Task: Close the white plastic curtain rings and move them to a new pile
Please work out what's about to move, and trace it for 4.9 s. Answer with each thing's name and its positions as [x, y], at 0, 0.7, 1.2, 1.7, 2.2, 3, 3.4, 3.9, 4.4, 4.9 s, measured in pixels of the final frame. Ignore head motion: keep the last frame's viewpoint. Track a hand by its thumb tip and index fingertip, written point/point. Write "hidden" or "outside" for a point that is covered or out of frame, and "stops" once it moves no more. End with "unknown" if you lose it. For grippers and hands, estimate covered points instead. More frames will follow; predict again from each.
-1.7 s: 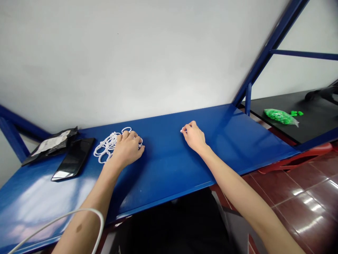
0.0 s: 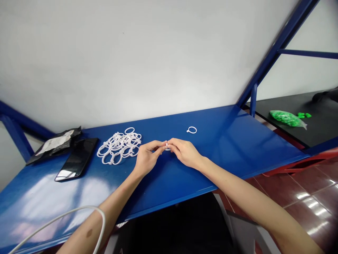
white plastic curtain ring: [167, 147] [190, 129] [191, 128] [191, 128] [191, 128] [191, 128] [191, 128] hidden hidden hidden
white plastic curtain ring: hidden hidden [169, 145] [166, 143] [167, 145] [167, 147] [166, 146] [190, 129] stops
left hand: [168, 145]/[168, 145] [132, 138]/[131, 134] [168, 147]/[168, 148] [165, 141]/[161, 140] [166, 142]/[165, 141] [167, 145]/[167, 144] [166, 145]/[167, 143] [134, 136]/[136, 138] [164, 150]/[164, 153] [164, 140]/[161, 139]
right hand: [169, 145]/[166, 148] [186, 132]/[189, 129] [169, 145]/[165, 146] [167, 143]/[170, 142] [168, 141]/[167, 141] [169, 144]/[167, 148] [167, 144]/[167, 147] [186, 130]/[185, 128] [169, 144]/[161, 139] [168, 142]/[169, 141]

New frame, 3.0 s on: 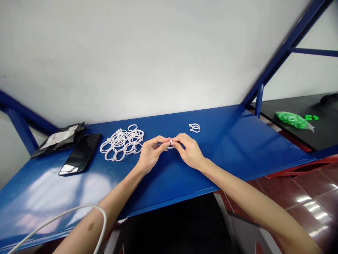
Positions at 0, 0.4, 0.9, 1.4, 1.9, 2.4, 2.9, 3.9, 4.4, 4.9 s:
white plastic curtain ring: [171, 145] [170, 145] [193, 128] [195, 126] [195, 126] [195, 126] [195, 126] hidden hidden hidden
white plastic curtain ring: hidden hidden hidden [169, 144] [170, 138] [171, 143] [169, 147] [193, 131] [198, 135] [198, 135]
left hand: [170, 143]/[171, 142] [169, 143]/[170, 141] [137, 133]/[139, 135] [167, 148]/[167, 151] [167, 138]/[165, 137] [169, 141]/[168, 140] [170, 145]/[168, 146] [131, 135]/[130, 135] [171, 146]/[171, 143] [169, 141]/[168, 138]
right hand: [172, 142]/[170, 146] [170, 143]/[170, 145] [189, 128]/[188, 127] [172, 143]/[165, 137] [171, 141]/[172, 139] [172, 140]/[170, 141] [171, 145]/[170, 148] [190, 129]/[191, 128] [174, 141]/[169, 141] [174, 139]/[171, 140]

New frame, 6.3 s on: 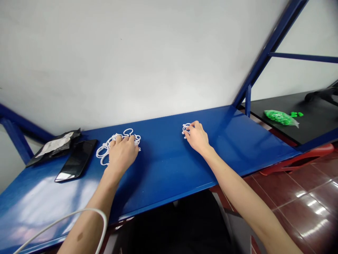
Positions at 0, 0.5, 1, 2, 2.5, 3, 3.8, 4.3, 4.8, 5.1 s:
white plastic curtain ring: hidden [161, 144] [164, 146] [163, 144] [183, 132] [181, 135] [181, 135] [181, 135] hidden hidden
white plastic curtain ring: hidden hidden hidden hidden hidden [162, 143] [166, 147] [163, 143] [182, 131] hidden
left hand: [136, 144]/[135, 141] [158, 144]/[161, 140] [162, 144]/[163, 142] [160, 143]/[163, 139] [134, 141]/[135, 136] [160, 145]/[160, 143] [163, 147]/[164, 149] [156, 142]/[158, 141] [140, 138]/[140, 140] [162, 146]/[163, 147]
right hand: [185, 131]/[186, 131] [168, 144]/[164, 136] [165, 144]/[164, 146] [164, 144]/[164, 146] [182, 130]/[182, 130] [166, 145]/[161, 140] [165, 148]/[163, 149] [165, 145]/[165, 144] [178, 133]/[179, 129] [168, 138]/[165, 139]

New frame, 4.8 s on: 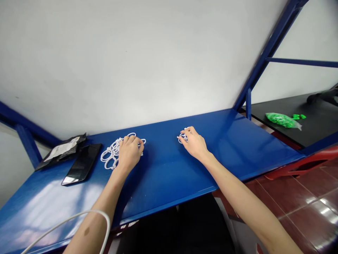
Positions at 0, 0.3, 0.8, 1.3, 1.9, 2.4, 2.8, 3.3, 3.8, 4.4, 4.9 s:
white plastic curtain ring: hidden [165, 144] [165, 148] [166, 151] [167, 142] [182, 137] hidden hidden hidden hidden hidden
white plastic curtain ring: hidden hidden hidden hidden hidden [144, 146] [166, 149] [166, 154] [167, 154] [185, 135] hidden
white plastic curtain ring: [132, 135] [132, 135] [132, 135] [132, 135] [132, 135] [132, 135] [132, 135] [132, 135] [132, 135] [130, 136] [156, 145]
left hand: [142, 142]/[143, 144] [164, 150]/[165, 150] [161, 145]/[162, 144] [165, 149]/[165, 148] [156, 144]/[158, 141] [144, 141]/[145, 144] [165, 148]/[165, 147] [162, 152]/[164, 155] [162, 152]/[164, 156] [138, 140]/[138, 138] [158, 150]/[161, 150]
right hand: [180, 137]/[180, 133] [170, 141]/[167, 143] [168, 147]/[167, 146] [167, 149]/[165, 150] [167, 145]/[167, 144] [179, 137]/[179, 136] [168, 147]/[168, 147] [167, 153]/[167, 154] [167, 154]/[167, 156] [182, 135]/[181, 135] [171, 145]/[170, 144]

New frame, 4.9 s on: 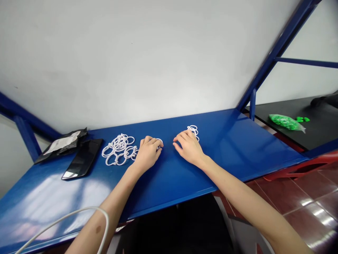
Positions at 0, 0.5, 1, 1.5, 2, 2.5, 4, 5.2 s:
white plastic curtain ring: [159, 143] [168, 147] [172, 148] [170, 148] [169, 150] [187, 134] hidden hidden
white plastic curtain ring: [136, 154] [136, 154] [136, 154] [136, 154] [136, 154] [136, 154] [136, 154] [162, 152]
left hand: [160, 148]/[163, 148] [168, 147]/[164, 143] [168, 146]/[167, 145] [168, 146]/[169, 145] [169, 148]/[170, 150] [139, 148]/[137, 144] [168, 153]/[167, 155] [163, 147]/[164, 139]
right hand: [174, 143]/[173, 142] [170, 148]/[169, 148] [171, 143]/[170, 144] [170, 144]/[169, 145] [170, 148]/[171, 151] [186, 132]/[184, 133] [169, 152]/[169, 157] [165, 152]/[161, 148]

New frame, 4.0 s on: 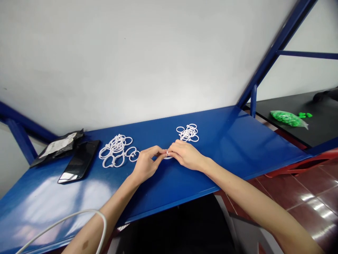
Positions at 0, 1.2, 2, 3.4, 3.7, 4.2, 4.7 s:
white plastic curtain ring: [134, 156] [161, 152] [165, 149] [186, 134] hidden hidden hidden
white plastic curtain ring: hidden hidden hidden [148, 159] [163, 151] [166, 150] [167, 151]
left hand: [167, 153]/[166, 155] [162, 148]/[163, 139] [165, 148]/[163, 147] [147, 154]/[148, 155] [160, 148]/[158, 151] [165, 148]/[165, 147] [166, 149]/[167, 149]
right hand: [168, 153]/[169, 157] [164, 152]/[160, 149] [166, 147]/[165, 149] [183, 133]/[182, 130] [165, 153]/[166, 151] [167, 149]/[165, 149] [168, 149]/[167, 154]

